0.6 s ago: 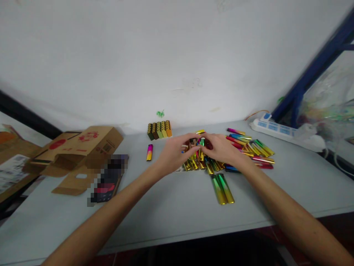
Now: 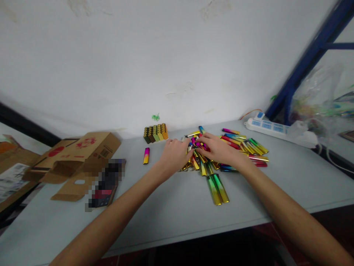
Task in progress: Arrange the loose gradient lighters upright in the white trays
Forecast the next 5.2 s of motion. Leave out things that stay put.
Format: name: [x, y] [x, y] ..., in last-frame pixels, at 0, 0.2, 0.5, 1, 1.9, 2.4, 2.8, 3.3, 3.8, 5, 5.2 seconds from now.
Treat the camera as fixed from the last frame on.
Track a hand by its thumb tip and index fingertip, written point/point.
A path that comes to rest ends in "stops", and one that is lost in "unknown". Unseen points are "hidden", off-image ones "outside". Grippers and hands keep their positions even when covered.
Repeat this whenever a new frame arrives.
white slotted tray: [178, 169] [178, 169] [178, 169] [178, 169] [176, 168] [174, 167] [173, 166] [172, 174] [168, 190] [162, 198] [158, 195]
small bunch of gradient lighters: [190, 150] [182, 153] [180, 159] [186, 159] [181, 162] [181, 162] hidden hidden hidden hidden hidden
silver-gold gradient lighter: hidden hidden hidden hidden hidden hidden hidden [180, 145] [180, 145] [174, 150] [172, 150]
left hand: [193, 149]/[190, 145] [186, 149]/[184, 141] [174, 161]/[173, 157] [188, 156]/[187, 157] [178, 175]/[177, 155] [177, 176]/[174, 150] [174, 175]/[174, 156] [172, 185]/[168, 172] [159, 207]/[155, 188] [151, 212]/[153, 197] [146, 209]/[147, 192]
right hand: [198, 148]/[196, 147] [197, 145]/[195, 143] [195, 146]/[191, 144] [201, 137]/[198, 137] unknown

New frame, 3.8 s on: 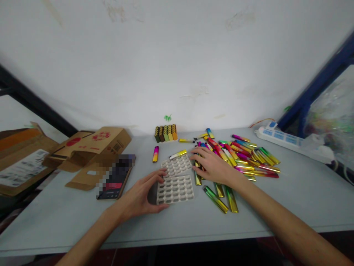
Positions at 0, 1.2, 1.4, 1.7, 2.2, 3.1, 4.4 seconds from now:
white slotted tray: [175, 190] [171, 196] [168, 193] [179, 173] [177, 171] [174, 171] [182, 166]
silver-gold gradient lighter: [178, 154] [184, 151] [181, 151] [180, 153] [181, 153] [190, 148] [199, 149]
left hand: [166, 205]/[164, 186] [159, 209]/[162, 195] [156, 205]/[157, 188] [171, 183]/[169, 173] [170, 185]/[169, 172] [166, 183]/[165, 164] [174, 177]/[174, 159]
right hand: [194, 167]/[190, 163] [188, 154]/[187, 151] [184, 154]/[184, 151] [185, 154]/[183, 153] [186, 155]/[184, 152] [195, 149]/[189, 147] [193, 154]/[195, 155]

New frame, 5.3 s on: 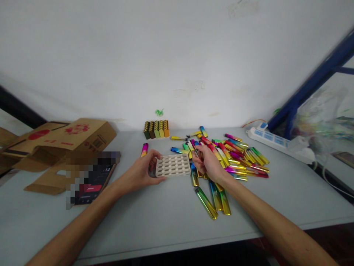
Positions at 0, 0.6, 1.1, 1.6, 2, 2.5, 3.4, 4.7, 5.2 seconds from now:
silver-gold gradient lighter: [197, 154] [197, 154] [189, 147] [157, 152] stops
blue-gold gradient lighter: [179, 151] [179, 151] [179, 151] [179, 151] [179, 151] [179, 151] [188, 141] [179, 150] [161, 155]
left hand: [164, 178]/[161, 160] [165, 177]/[160, 161] [164, 180]/[152, 169] [164, 181]/[154, 166] stops
right hand: [194, 147]/[199, 161] [193, 145]/[199, 160] [189, 140]/[185, 148] [159, 148]/[162, 143] [155, 155]/[156, 151] [187, 142]/[187, 142] [187, 140]/[187, 140] [177, 150]/[174, 147] [160, 157]/[160, 152]

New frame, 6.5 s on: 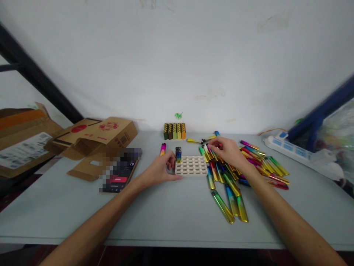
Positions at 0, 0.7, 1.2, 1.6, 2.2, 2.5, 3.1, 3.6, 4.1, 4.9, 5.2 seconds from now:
green-gold gradient lighter: [209, 150] [206, 144] [217, 150] [210, 159] [208, 159] [209, 159] [207, 154] [193, 158] [178, 159] stops
right hand: [208, 146]/[207, 147] [200, 144]/[204, 147] [217, 136]/[212, 154] [206, 149]/[209, 165] [203, 150]/[208, 166] [204, 150]/[209, 166] [207, 143]/[202, 159] [192, 155]/[192, 150] [176, 162]/[179, 159] [196, 143]/[196, 142] [196, 143]/[196, 141]

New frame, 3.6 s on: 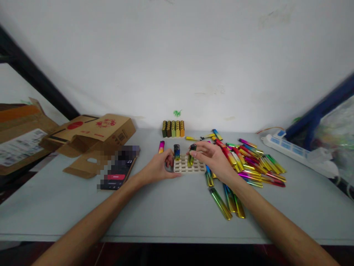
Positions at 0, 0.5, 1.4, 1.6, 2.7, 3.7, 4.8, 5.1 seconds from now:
green-gold gradient lighter: [191, 155] [176, 157] stops
yellow-gold gradient lighter: [193, 138] [193, 138] [193, 139] [192, 139] [207, 155] [205, 155] [177, 162] [176, 162]
right hand: [191, 153]/[191, 148] [174, 159]/[178, 156] [195, 141]/[195, 140] [194, 141]/[194, 139] [204, 144]/[208, 162] [202, 149]/[207, 162] [176, 164]/[176, 161] [175, 164]/[178, 159]

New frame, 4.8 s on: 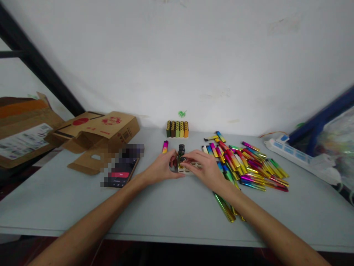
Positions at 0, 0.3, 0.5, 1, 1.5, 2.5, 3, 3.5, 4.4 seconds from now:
silver-gold gradient lighter: [211, 138] [211, 138] [211, 138] [212, 138] [204, 135] [211, 139] [214, 152] [213, 154] [187, 163]
right hand: [182, 164]/[181, 161] [180, 164]/[183, 159] [182, 165]/[184, 160] [214, 139]/[207, 136] [210, 137]/[206, 134] [209, 141]/[209, 138] [212, 144]/[215, 160] [211, 147]/[215, 162] [185, 168]/[183, 163]

